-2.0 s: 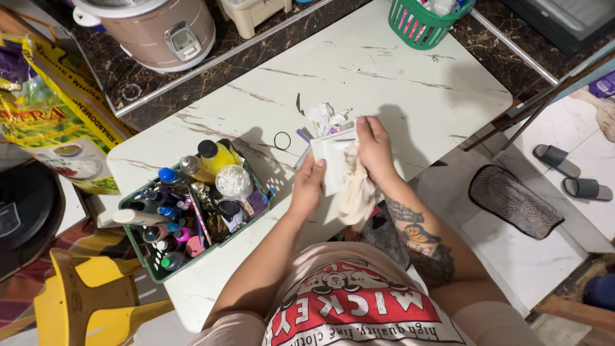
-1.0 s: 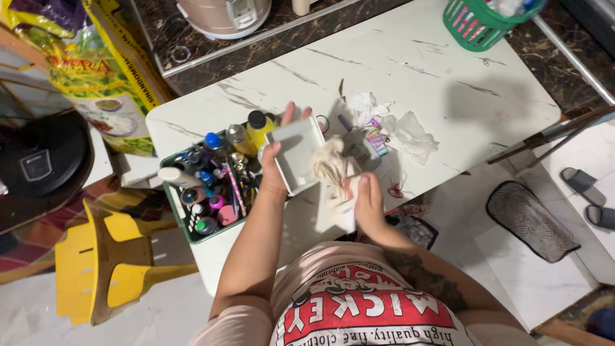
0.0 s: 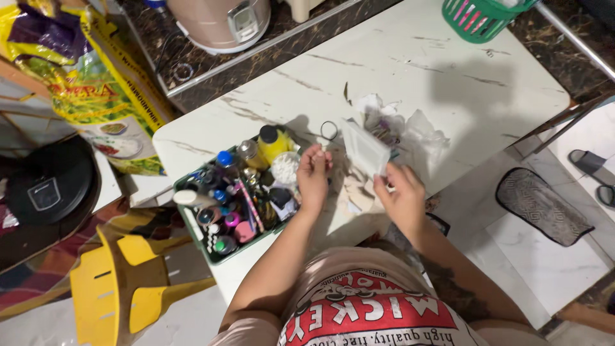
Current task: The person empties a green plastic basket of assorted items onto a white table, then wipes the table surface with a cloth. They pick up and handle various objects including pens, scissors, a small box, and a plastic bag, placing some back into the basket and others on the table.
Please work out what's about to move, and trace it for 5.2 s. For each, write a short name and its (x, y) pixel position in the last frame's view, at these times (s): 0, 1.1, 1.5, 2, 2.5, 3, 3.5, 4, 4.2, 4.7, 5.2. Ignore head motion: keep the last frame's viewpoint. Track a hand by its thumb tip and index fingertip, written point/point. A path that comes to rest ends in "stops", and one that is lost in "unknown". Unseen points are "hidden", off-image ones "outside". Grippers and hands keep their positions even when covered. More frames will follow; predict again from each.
small white plastic drawer: (365, 149) outside outside outside outside hidden hidden hidden hidden hidden hidden
beige cloth: (357, 190) (357, 190) (357, 190) (357, 190) (357, 190) (326, 179) (520, 121) (476, 107) stops
gray packaging card: (362, 154) (362, 154) (362, 154) (362, 154) (362, 154) (362, 154) (362, 154) (359, 153) (360, 156) (346, 184) (347, 177)
colorful hair clip card: (384, 136) (384, 136) (384, 136) (384, 136) (384, 136) (384, 136) (384, 136) (384, 136) (384, 136) (376, 139) (368, 145)
left hand: (321, 148)/(321, 148) outside outside outside outside (352, 203)/(354, 194) (348, 193)/(346, 185) (360, 157)/(344, 135) (353, 152)/(347, 142) (332, 180)/(327, 174) (373, 190)/(368, 176)
right hand: (382, 174)/(387, 166) outside/(352, 4) outside (342, 7)/(341, 2) (381, 112)/(379, 111) (340, 192)/(339, 184) (591, 52)/(614, 33) (441, 122)/(445, 114) (394, 146)/(395, 141) (393, 139)/(396, 139) (393, 151)/(394, 148)

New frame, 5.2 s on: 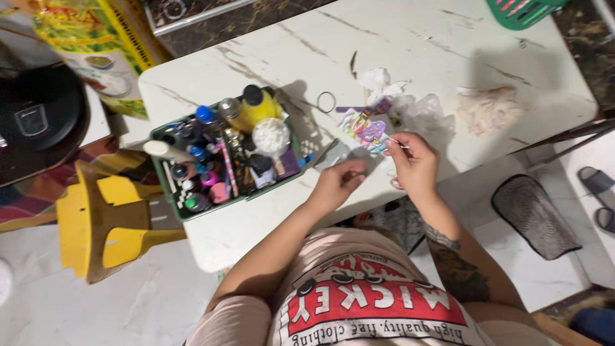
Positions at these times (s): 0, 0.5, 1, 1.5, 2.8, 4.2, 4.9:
gray packaging card: (322, 156) (322, 156) (322, 156) (322, 156) (322, 156) (350, 160) (355, 128)
colorful hair clip card: (366, 132) (251, 168) (224, 170) (231, 168) stops
white paper envelope: (363, 159) (363, 159) (363, 159) (363, 159) (393, 138) (381, 130) (381, 130)
clear plastic bag: (423, 118) (423, 118) (423, 118) (418, 118) (437, 115) stops
left hand: (360, 179)/(358, 164) (224, 193)/(221, 185) (257, 192)/(259, 187) (367, 192)/(375, 184) (375, 145)/(378, 133) (345, 174)/(327, 147) (311, 150)/(310, 132)
right hand: (389, 143)/(390, 140) (264, 181)/(267, 178) (319, 166)/(315, 160) (430, 133)/(431, 125) (425, 137)/(428, 136) (354, 178)/(370, 158) (368, 137)/(369, 136)

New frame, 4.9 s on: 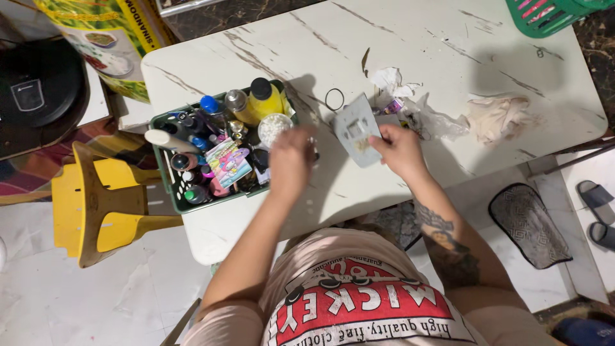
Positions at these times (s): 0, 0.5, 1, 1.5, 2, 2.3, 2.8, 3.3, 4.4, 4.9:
gray packaging card: (358, 130) (301, 101) (289, 98) hidden hidden hidden hidden hidden hidden hidden
white paper envelope: (387, 125) (387, 125) (387, 125) (387, 125) (398, 143) (402, 151) (412, 147) (420, 152) (433, 139) (418, 130)
left hand: (311, 150)/(311, 133) (273, 113)/(262, 82) (268, 104)/(264, 81) (358, 156)/(362, 144) (380, 148)/(377, 145) (378, 150)/(380, 146) (377, 155)/(375, 142) (397, 141)/(388, 144) (382, 136)/(396, 128) (341, 148)/(352, 142)
right hand: (371, 140)/(372, 138) (310, 110)/(317, 109) (292, 118)/(291, 105) (388, 138)/(405, 122) (436, 133)/(442, 124) (421, 145)/(421, 139) (431, 134)/(426, 137) (430, 130)/(427, 131) (439, 131)/(435, 132) (434, 128)/(441, 116)

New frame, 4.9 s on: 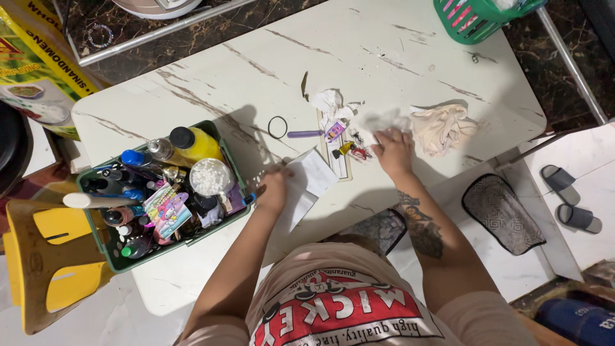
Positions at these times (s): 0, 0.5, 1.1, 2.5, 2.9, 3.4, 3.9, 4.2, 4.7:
white paper envelope: (306, 185) (299, 165) (299, 165) (299, 165) (299, 165) (299, 165) (299, 165) (276, 204) (291, 209)
clear plastic bag: (381, 127) (368, 118) (389, 96) (363, 107) (374, 108) (388, 111) (374, 113) (360, 139) (333, 171)
crumpled white tissue: (330, 104) (332, 98) (364, 109) (352, 120) (368, 125) (377, 129) (366, 135) (355, 161) (331, 178)
black hair tie: (277, 127) (277, 127) (277, 127) (277, 127) (310, 133) (354, 141) (341, 166) (332, 182) hidden
purple stick: (305, 134) (305, 134) (305, 134) hidden (357, 124) (369, 130) (354, 139) (342, 168) (321, 189)
long clear flat package: (340, 161) (340, 161) (340, 161) (344, 143) (359, 149) (364, 151) (357, 157) (344, 189) (328, 209)
red string: (359, 151) (366, 144) (375, 135) hidden hidden hidden hidden hidden hidden
small yellow and black item: (343, 149) (348, 144) (379, 115) hidden hidden hidden hidden hidden hidden
left hand: (282, 179)/(292, 172) (323, 140)/(328, 116) (356, 117)/(359, 106) (340, 130)/(341, 127) (293, 125)/(293, 121) (303, 98)/(295, 89) (338, 155)/(338, 147) (296, 211)/(274, 196) (302, 209)/(289, 180)
right hand: (374, 145)/(380, 133) (351, 154)/(353, 137) (381, 121)/(383, 109) (344, 125)/(347, 123) (359, 129)/(361, 125) (370, 133)/(369, 130) (359, 141)/(356, 137) (345, 167)/(342, 164) (320, 185)/(317, 183)

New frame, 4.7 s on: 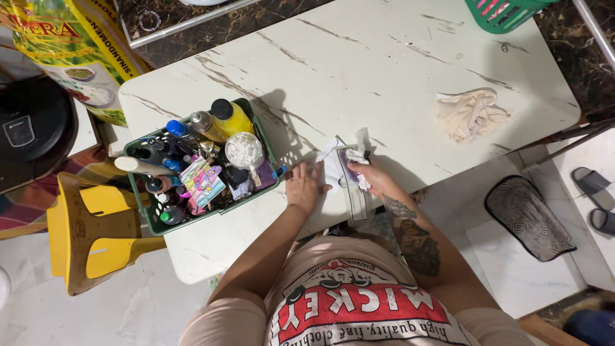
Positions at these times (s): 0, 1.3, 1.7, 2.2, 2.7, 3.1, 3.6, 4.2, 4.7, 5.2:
white paper envelope: (332, 165) (357, 182) (369, 182) (357, 159) (345, 144) (352, 145) (349, 170) (368, 181) (369, 166) (357, 150)
clear plastic bag: (359, 154) (365, 95) (351, 140) (347, 133) (343, 124) (339, 117) (338, 127) (332, 127) (349, 127) (336, 124)
crumpled white tissue: (357, 161) (359, 115) (354, 156) hidden hidden hidden hidden hidden hidden hidden
purple stick: (348, 170) (354, 125) (359, 172) hidden hidden hidden hidden hidden hidden hidden
long clear flat package: (354, 190) (357, 140) (362, 173) hidden hidden hidden hidden hidden hidden hidden
small yellow and black item: hidden hidden hidden hidden hidden (346, 133) (340, 141) (333, 150) (342, 154) (327, 143)
left hand: (329, 188)/(317, 160) (329, 187)/(339, 178) (336, 172)/(340, 168) (338, 171)/(330, 161) (327, 147)/(336, 140) (332, 146)/(345, 136) (336, 152)/(343, 142) (332, 157)/(350, 149) (328, 157)/(345, 148) (317, 150)/(333, 144)
right hand: (347, 166)/(343, 165) (355, 124)/(360, 112) (357, 166)/(358, 150) (355, 173)/(350, 166) (338, 138)/(345, 122) (346, 144)/(344, 132) (348, 165)/(345, 152) (361, 159)/(355, 147) (357, 149)/(352, 139) (395, 196)/(393, 183)

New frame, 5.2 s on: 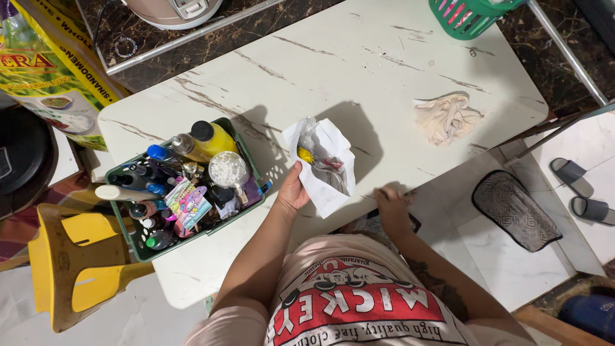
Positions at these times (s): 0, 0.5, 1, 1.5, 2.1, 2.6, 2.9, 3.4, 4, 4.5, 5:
dark green basket of bottles: (184, 189) (184, 189) (184, 189) (184, 189) (184, 189) (184, 189) (181, 200) (230, 125) (240, 91) (210, 64) (221, 41)
round bright green basket: (473, 15) (473, 15) (473, 15) (473, 15) (473, 15) (473, 15) (473, 15) (473, 15) (473, 15) outside outside
colorful hair clip card: (187, 204) (187, 204) (187, 204) (187, 204) (187, 204) (187, 204) (185, 216) (224, 143) (235, 105) (211, 80) (223, 55)
white paper envelope: (320, 165) (334, 178) (343, 180) (334, 169) (324, 175) (344, 156) (350, 158) stops
clear plastic bag: (312, 136) (331, 145) (339, 144) hidden hidden hidden hidden hidden hidden hidden hidden
red string: (332, 163) (347, 178) hidden hidden hidden hidden hidden hidden hidden hidden hidden
small yellow and black item: (306, 155) (323, 166) (336, 164) hidden hidden hidden hidden hidden hidden hidden hidden
left hand: (296, 163)/(312, 156) (312, 172)/(329, 161) (330, 175)/(337, 161) (344, 168)/(336, 154) (321, 163)/(336, 165) (191, 262)/(196, 256) (132, 258)/(150, 241) (176, 173)/(190, 163) (188, 135)/(198, 125) (153, 119)/(161, 118) (265, 123)/(248, 117)
right hand: (376, 201)/(374, 188) (355, 158)/(353, 146) (354, 163)/(352, 162) (349, 172)/(349, 158) (326, 195)/(340, 154) (338, 165)/(364, 128) (281, 176)/(278, 164) (316, 99)/(308, 99) (336, 46)/(322, 49) (494, 27)/(467, 31) (520, 5)/(508, 15)

